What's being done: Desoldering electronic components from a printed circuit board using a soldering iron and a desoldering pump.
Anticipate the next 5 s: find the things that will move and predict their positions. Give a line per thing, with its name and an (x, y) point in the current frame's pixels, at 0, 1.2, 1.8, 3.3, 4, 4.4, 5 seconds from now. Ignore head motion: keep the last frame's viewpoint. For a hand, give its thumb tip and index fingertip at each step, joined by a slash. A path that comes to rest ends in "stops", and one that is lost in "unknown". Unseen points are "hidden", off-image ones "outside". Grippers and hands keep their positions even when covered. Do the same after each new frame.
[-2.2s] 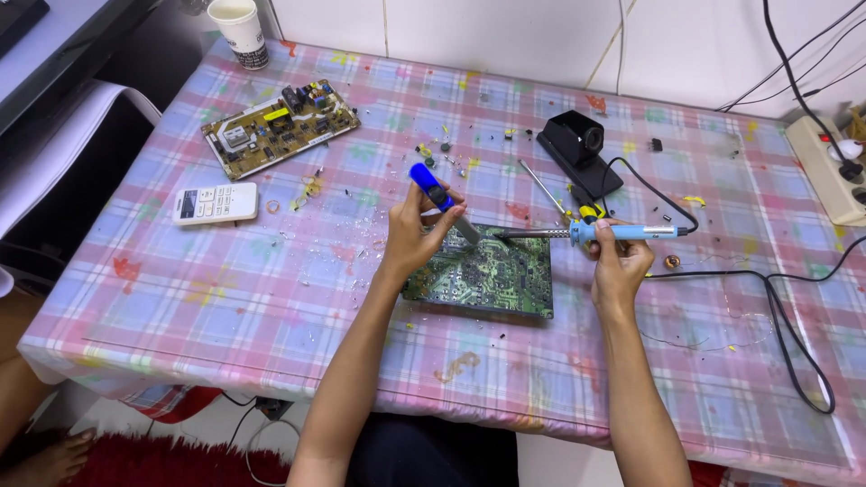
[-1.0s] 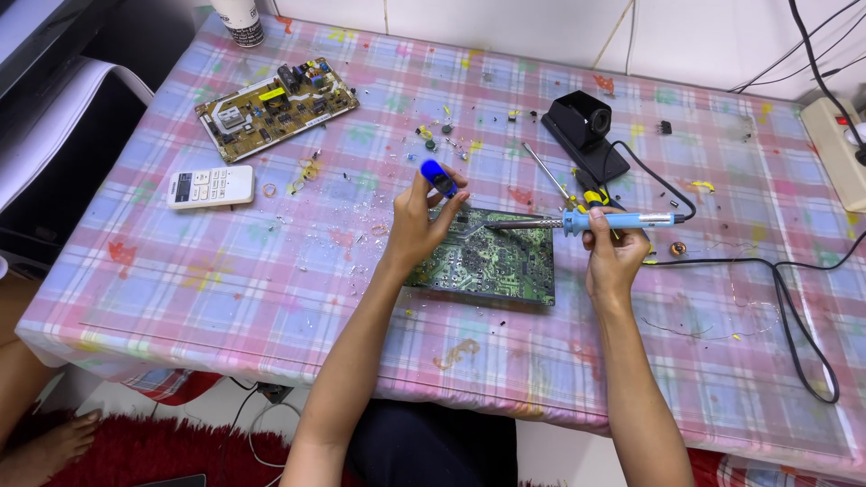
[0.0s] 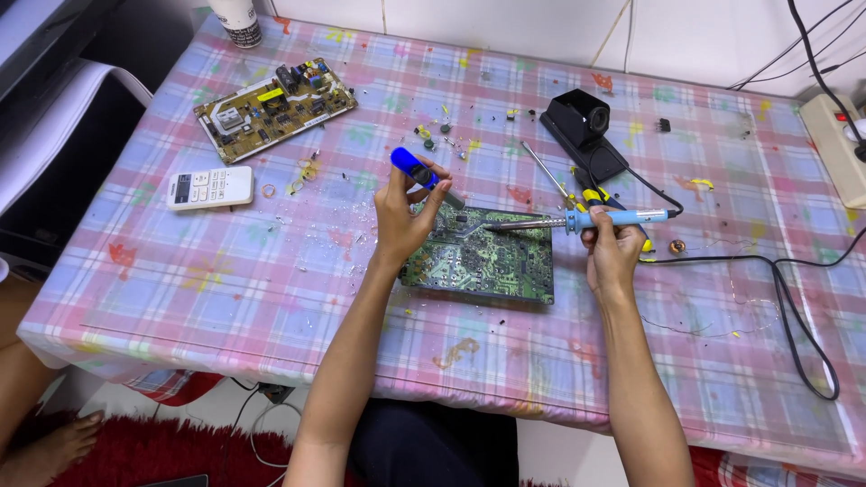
light blue soldering iron: (579, 221) (577, 244) (582, 229) (584, 225) (582, 224) (596, 224) (587, 226)
blue and silver desoldering pump: (428, 179) (401, 172) (405, 172) (395, 163) (381, 164) (370, 176) (365, 175)
left hand: (447, 180)/(430, 166) (418, 166)/(399, 156) (421, 166)/(402, 156) (414, 162)/(400, 152) (396, 155)/(381, 145) (357, 158)/(349, 158) (328, 157)/(357, 157)
right hand: (591, 208)/(590, 210) (579, 235)/(579, 239) (595, 217)/(595, 217) (598, 211)/(596, 215) (596, 209)/(593, 213) (609, 211)/(606, 215) (602, 211)/(600, 215)

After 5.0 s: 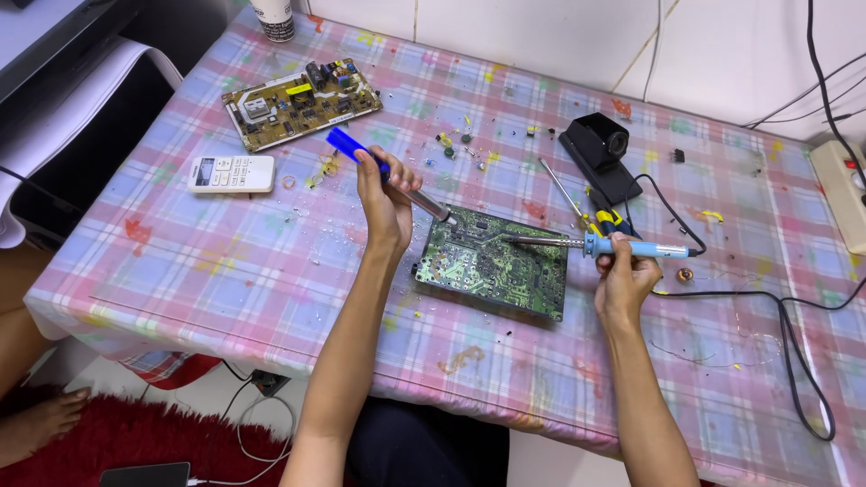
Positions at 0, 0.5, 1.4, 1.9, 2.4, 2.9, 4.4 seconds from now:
light blue soldering iron: (598, 246) (598, 246) (600, 247) (599, 246) (605, 249) (606, 253) (604, 223)
blue and silver desoldering pump: (390, 176) (388, 189) (470, 208) (466, 204) (480, 223) (470, 216) (472, 204)
left hand: (356, 155)/(383, 157) (356, 165)/(393, 196) (485, 215)/(478, 191) (480, 210)/(471, 188) (495, 230)/(490, 209) (486, 223)/(478, 201) (484, 214)/(474, 186)
right hand: (614, 233)/(611, 237) (613, 233)/(611, 238) (617, 234)/(614, 237) (615, 234)/(612, 237) (623, 236)/(620, 240) (622, 236)/(621, 242) (611, 211)/(610, 213)

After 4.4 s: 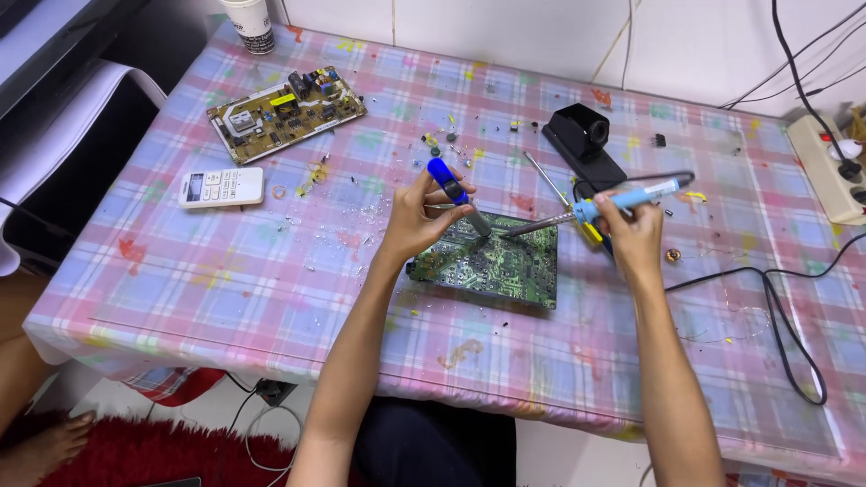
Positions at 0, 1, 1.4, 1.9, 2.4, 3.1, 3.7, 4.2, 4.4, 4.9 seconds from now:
light blue soldering iron: (590, 208) (586, 200) (612, 213) (595, 223) (561, 206) (586, 204) (598, 225) (629, 228) (634, 229) (554, 233)
blue and silver desoldering pump: (460, 199) (469, 202) (483, 212) (401, 173) (410, 175) (397, 170) (376, 163) (397, 168) (396, 169) (388, 168)
green circuit board: (487, 258) (487, 258) (487, 258) (487, 258) (487, 258) (487, 258) (474, 246) (478, 241) stops
left hand: (472, 207)/(461, 181) (480, 212)/(470, 185) (498, 220)/(493, 199) (418, 171)/(396, 157) (427, 174)/(404, 158) (413, 168)/(388, 152) (395, 164)/(372, 143) (415, 170)/(392, 147) (413, 167)/(391, 150) (406, 162)/(379, 142)
right hand: (596, 196)/(596, 198) (589, 185)/(593, 189) (628, 200)/(627, 206) (607, 207)/(606, 213) (541, 204)/(556, 204) (589, 191)/(592, 189) (615, 211)/(614, 217) (643, 217)/(642, 220) (651, 223)/(647, 225) (561, 224)/(561, 225)

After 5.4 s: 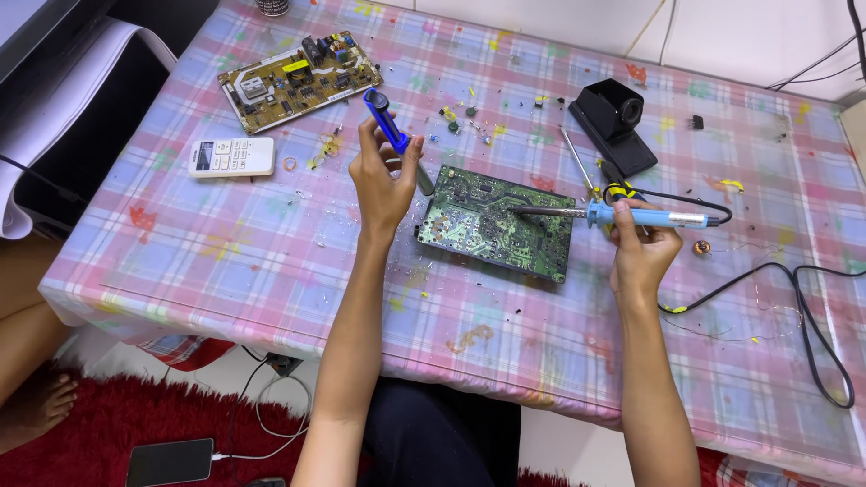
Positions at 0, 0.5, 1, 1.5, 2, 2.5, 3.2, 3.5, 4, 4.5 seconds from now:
blue and silver desoldering pump: (401, 143) (403, 143) (405, 146) (383, 149) (382, 165) (366, 152) (464, 183) stops
left hand: (420, 136)/(392, 112) (422, 137)/(394, 114) (425, 138)/(397, 117) (387, 131)/(383, 124) (359, 138)/(394, 171) (363, 144)/(348, 152) (481, 192)/(469, 165) stops
right hand: (619, 202)/(624, 203) (626, 202)/(626, 208) (622, 203)/(619, 212) (616, 209)/(617, 207) (619, 210)/(619, 211) (618, 212)/(618, 211) (612, 221)/(613, 221) (616, 215)/(613, 217) (611, 210)/(611, 211) (610, 219)/(610, 220)

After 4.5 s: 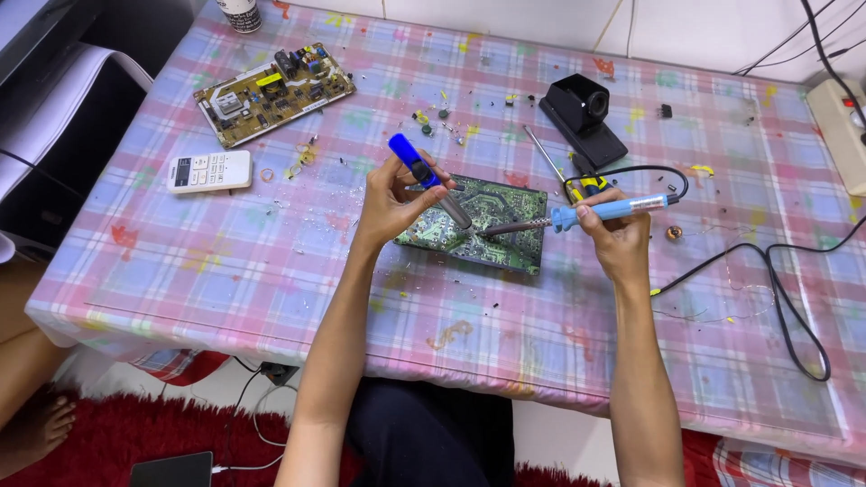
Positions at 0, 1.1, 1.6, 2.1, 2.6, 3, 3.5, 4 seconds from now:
light blue soldering iron: (574, 216) (589, 211) (583, 212) (575, 211) (530, 178) (525, 170) (575, 206) (582, 209)
blue and silver desoldering pump: (430, 181) (460, 193) (420, 170) (422, 172) (401, 161) (395, 157) (407, 160) (374, 179)
left hand: (448, 188)/(435, 165) (479, 200)/(471, 183) (439, 169)/(425, 157) (440, 172)/(428, 160) (420, 156)/(403, 146) (413, 152)/(394, 140) (423, 157)/(411, 145) (373, 184)/(385, 194)
right hand: (577, 205)/(578, 206) (597, 196)/(599, 199) (591, 195)/(591, 198) (583, 194)/(583, 202) (520, 185)/(520, 170) (514, 175)/(523, 164) (581, 191)/(585, 194) (590, 193)/(594, 197)

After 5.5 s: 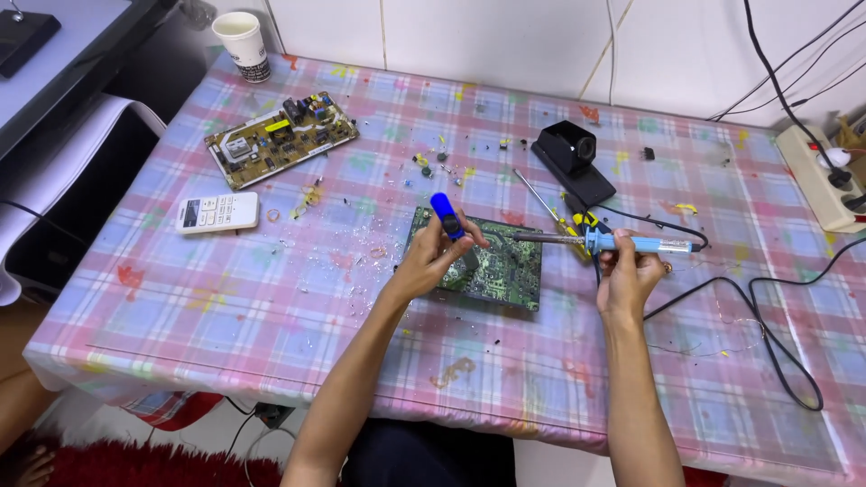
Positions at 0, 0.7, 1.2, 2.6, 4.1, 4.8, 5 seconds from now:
light blue soldering iron: (604, 242) (576, 249) (642, 250) (579, 251) stops
blue and silver desoldering pump: (455, 230) (376, 199) (483, 267) (394, 208) (363, 222) (412, 206) (438, 216)
left hand: (472, 240)/(467, 227) (393, 195)/(385, 189) (499, 284)/(494, 285) (419, 205)/(407, 212) (329, 201)/(366, 223) (430, 209)/(417, 184) (452, 225)/(442, 205)
right hand: (616, 229)/(620, 235) (583, 234)/(585, 238) (661, 238)/(662, 242) (594, 235)/(590, 242) (592, 229)/(592, 234) (588, 235)/(586, 237) (583, 237)/(585, 234)

